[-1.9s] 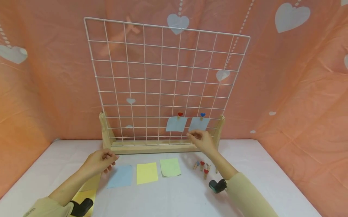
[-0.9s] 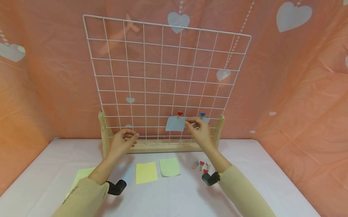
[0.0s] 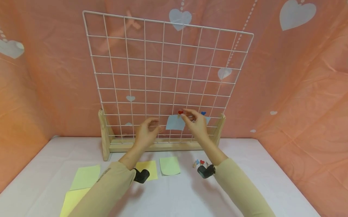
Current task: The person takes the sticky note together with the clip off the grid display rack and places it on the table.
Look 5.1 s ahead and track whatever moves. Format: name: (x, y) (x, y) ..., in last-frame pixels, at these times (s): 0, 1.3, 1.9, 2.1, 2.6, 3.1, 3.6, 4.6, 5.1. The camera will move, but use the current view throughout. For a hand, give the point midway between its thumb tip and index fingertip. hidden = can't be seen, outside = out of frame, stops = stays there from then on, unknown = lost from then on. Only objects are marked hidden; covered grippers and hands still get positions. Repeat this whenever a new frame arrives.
light blue sticky note: (176, 122) (177, 124) (174, 132) (171, 136) (168, 142) (161, 152) (153, 159) (137, 180) (129, 187)
red heart wooden clip: (181, 113) (181, 114) (184, 121) (188, 125) (192, 132) (196, 142) (199, 148) (203, 154) (204, 155)
left hand: (158, 123) (168, 123) (164, 131) (161, 135) (157, 142) (151, 151) (143, 157) (126, 177) (118, 183)
right hand: (180, 113) (179, 112) (182, 119) (186, 122) (190, 131) (195, 140) (197, 146) (203, 152) (203, 154)

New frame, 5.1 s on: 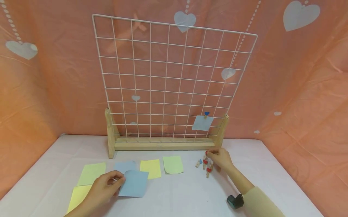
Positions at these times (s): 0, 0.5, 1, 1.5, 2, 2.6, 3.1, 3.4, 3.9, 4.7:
light blue sticky note: (134, 184) (128, 190) (121, 197) (118, 200) (117, 199) (122, 190) stops
left hand: (123, 180) (120, 184) (111, 190) (109, 196) (109, 192) (133, 167) (149, 153) (156, 149) (168, 139) (183, 127)
right hand: (206, 154) (207, 155) (207, 155) (207, 154) (207, 152) (205, 141) (205, 136) (205, 133) (205, 129) (207, 120)

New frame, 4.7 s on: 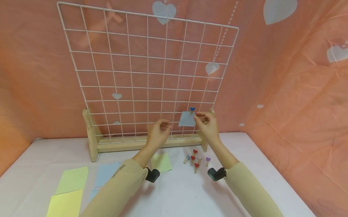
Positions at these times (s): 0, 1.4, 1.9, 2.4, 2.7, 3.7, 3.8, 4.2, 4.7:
light blue sticky note: (188, 119) (188, 119) (188, 120) (189, 127) (187, 131) (178, 142) (177, 144) (172, 149) (164, 156)
blue heart wooden clip: (192, 110) (192, 110) (193, 110) (196, 109) (198, 114) (197, 130) (198, 131) (199, 136) (203, 142)
left hand: (169, 125) (179, 122) (178, 124) (177, 129) (175, 133) (165, 144) (164, 147) (159, 152) (151, 159)
right hand: (193, 116) (190, 108) (190, 108) (195, 108) (196, 112) (197, 128) (197, 130) (198, 136) (202, 142)

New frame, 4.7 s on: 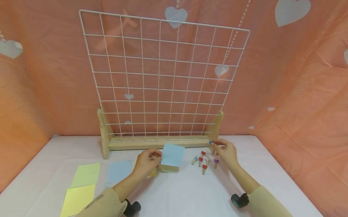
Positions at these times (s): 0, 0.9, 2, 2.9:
light blue sticky note: (172, 156) (163, 165) (155, 182) hidden
blue heart wooden clip: (211, 143) (218, 149) (223, 157) hidden
left hand: (160, 158) (150, 168) (142, 184) unknown
right hand: (210, 143) (217, 149) (223, 157) unknown

